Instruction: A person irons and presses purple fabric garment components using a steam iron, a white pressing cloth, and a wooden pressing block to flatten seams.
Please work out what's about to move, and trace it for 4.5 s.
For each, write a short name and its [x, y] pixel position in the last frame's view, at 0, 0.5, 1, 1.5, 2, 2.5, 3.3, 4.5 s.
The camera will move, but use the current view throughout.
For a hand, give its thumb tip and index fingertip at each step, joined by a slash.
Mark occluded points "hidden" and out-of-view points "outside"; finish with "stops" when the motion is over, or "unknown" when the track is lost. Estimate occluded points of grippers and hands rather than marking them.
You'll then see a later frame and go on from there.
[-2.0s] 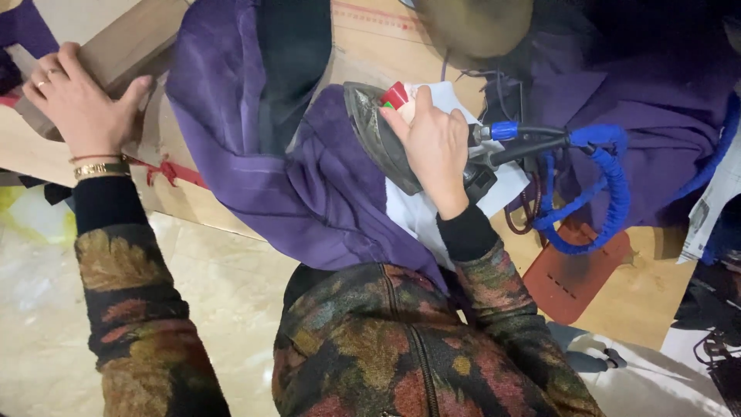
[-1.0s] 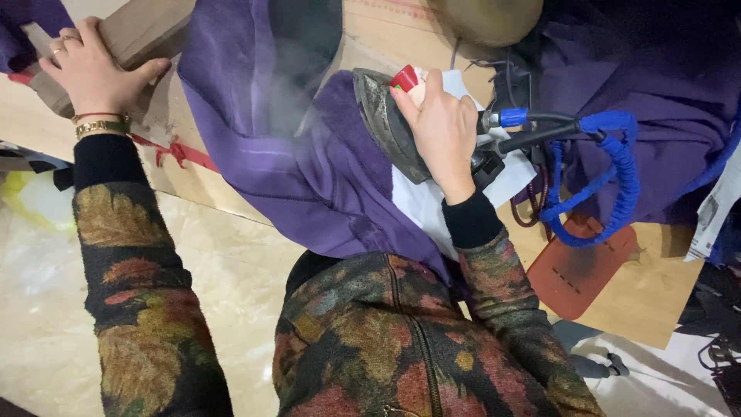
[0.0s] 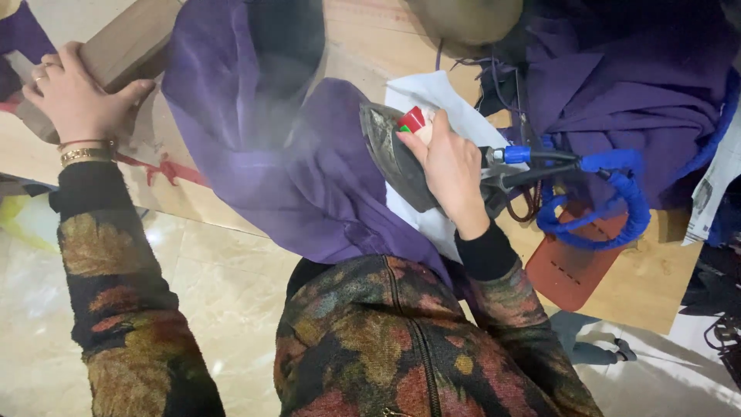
steam iron with blue hose: [424, 162] [424, 161] [424, 161] [469, 216] [587, 285] [581, 281] [627, 296] [599, 286]
white pressing cloth: [454, 125] [454, 125] [454, 125] [454, 125] [454, 125] [454, 125] [454, 125] [458, 166]
wooden pressing block: [106, 64] [106, 64] [106, 64] [106, 64] [97, 47] [361, 105] [406, 146] hidden
left hand: [153, 80]/[78, 53] [153, 79]/[76, 53] [152, 79]/[75, 53] [153, 79]/[78, 52] [136, 74]/[63, 35] [346, 143]/[367, 72] [391, 175]/[425, 133] unknown
right hand: [399, 134]/[435, 128] [400, 137]/[437, 132] [400, 136]/[437, 133] [488, 192]/[475, 179] [618, 265]/[607, 283] [612, 272]/[601, 281] [659, 286]/[651, 295] [473, 139]/[488, 116]

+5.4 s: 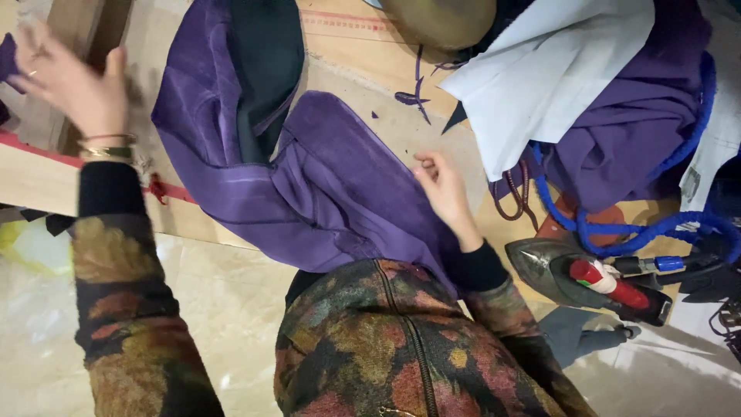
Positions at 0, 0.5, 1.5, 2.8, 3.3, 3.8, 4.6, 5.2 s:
left hand: [125, 56]/[41, 21] [299, 96]/[285, 72] [366, 166]/[363, 161] [386, 178]/[385, 170] [381, 176]/[381, 171] [376, 171]/[379, 165] [370, 174]/[373, 167] [357, 147]/[351, 142]
right hand: [417, 167]/[417, 156] [406, 189]/[414, 190] [395, 151]/[394, 137] [391, 177]/[390, 166] [387, 171]/[387, 168] [386, 173]/[387, 163] [395, 170]/[395, 162] [391, 143]/[399, 144]

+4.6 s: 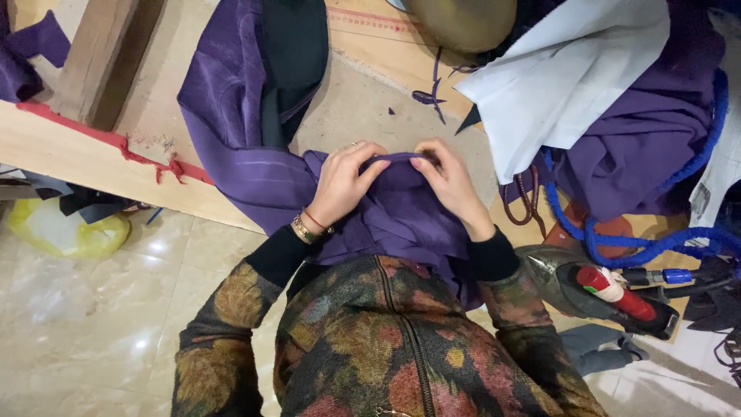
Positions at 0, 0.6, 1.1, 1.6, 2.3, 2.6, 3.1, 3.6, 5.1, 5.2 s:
left hand: [388, 164]/[391, 158] [374, 141]/[369, 137] [374, 140]/[364, 129] [386, 155]/[376, 141] [393, 162]/[402, 158] [393, 177]/[396, 162] [403, 185]/[397, 161] [407, 181]/[399, 152] [409, 197]/[403, 165] [402, 188]/[401, 163]
right hand: [412, 162]/[411, 156] [407, 139]/[415, 141] [420, 188]/[431, 183] [438, 259]/[443, 254] [396, 192]/[403, 160] [382, 203]/[399, 168] [391, 197]/[400, 159] [392, 198]/[402, 158] [399, 170]/[394, 148] [399, 173]/[395, 149]

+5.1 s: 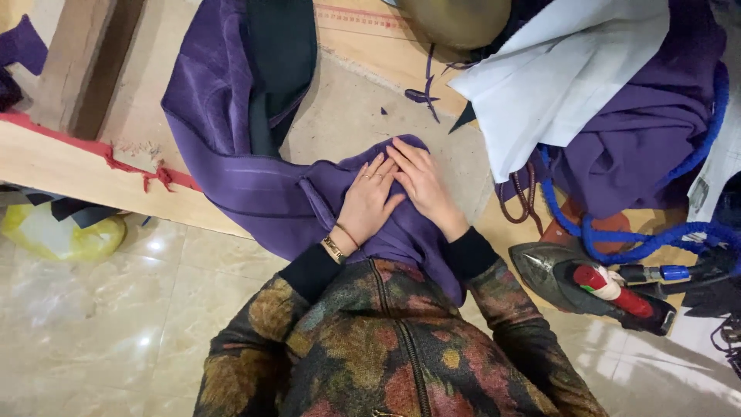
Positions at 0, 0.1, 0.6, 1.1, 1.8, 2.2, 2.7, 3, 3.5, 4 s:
left hand: [404, 199]/[398, 166] [398, 190]/[396, 164] [396, 176]/[405, 145] [397, 175]/[406, 145] [400, 183]/[405, 152] [415, 195]/[415, 159] stops
right hand: [393, 172]/[388, 149] [393, 175]/[389, 151] [401, 172]/[406, 166] [403, 173]/[408, 175] [504, 139]/[508, 144] [429, 170]/[436, 145] [452, 159]/[462, 136] [474, 141]/[483, 131] [412, 175]/[418, 149] [410, 174]/[421, 145]

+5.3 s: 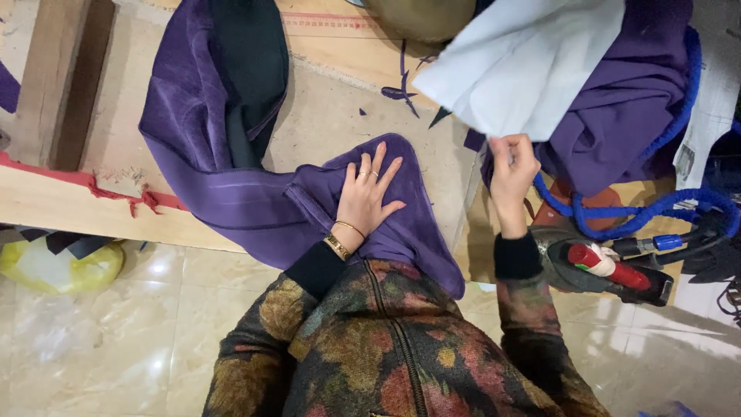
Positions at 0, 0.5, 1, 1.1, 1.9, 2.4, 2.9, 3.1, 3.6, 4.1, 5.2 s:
steam iron with blue hose: [587, 264] [587, 264] [587, 264] [582, 265] [450, 181] [418, 168] [419, 169] [417, 168] [414, 169] [421, 167] [426, 177]
white pressing cloth: [521, 64] [466, 151] [435, 218] stops
left hand: [404, 207]/[401, 159] [404, 207]/[396, 162] [390, 190]/[389, 159] [391, 190]/[389, 160] [402, 206]/[385, 165] [389, 208]/[375, 185] [349, 190]/[340, 164] [352, 185]/[337, 163] [154, 144]/[134, 141] [95, 104]/[23, 88] unknown
right hand: [492, 138]/[497, 150] [466, 213]/[455, 216] [549, 271]/[570, 230] [565, 275]/[579, 245] [432, 156]/[450, 146] [402, 148]/[421, 137] [401, 156]/[424, 142] [397, 158]/[421, 139] [396, 156]/[419, 141] [397, 156]/[423, 138] [400, 157]/[426, 142]

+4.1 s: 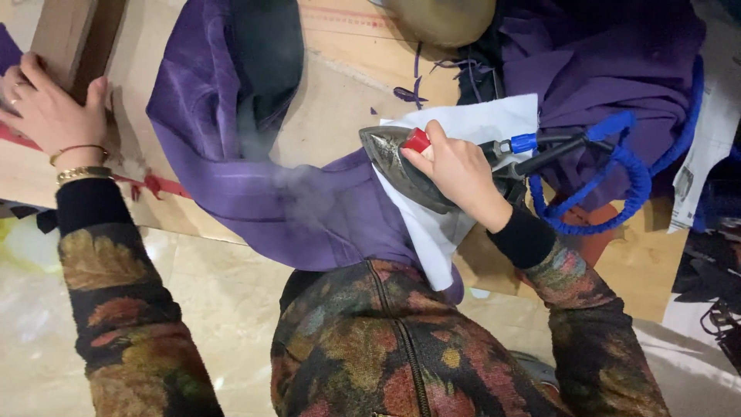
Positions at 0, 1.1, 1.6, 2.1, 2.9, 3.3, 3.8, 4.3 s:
steam iron with blue hose: [431, 167] [435, 176] [432, 175] [438, 170] [481, 227] [588, 285] [594, 275] [591, 271]
wooden pressing block: [67, 56] hidden hidden [74, 65] [337, 201] [435, 172] [457, 165] [445, 167]
right hand: [405, 155]/[432, 138] [409, 155]/[435, 143] [411, 146]/[440, 134] [413, 142]/[444, 127] [451, 202]/[466, 195] [591, 251]/[596, 256] [593, 264]/[598, 265] [592, 265]/[587, 249]

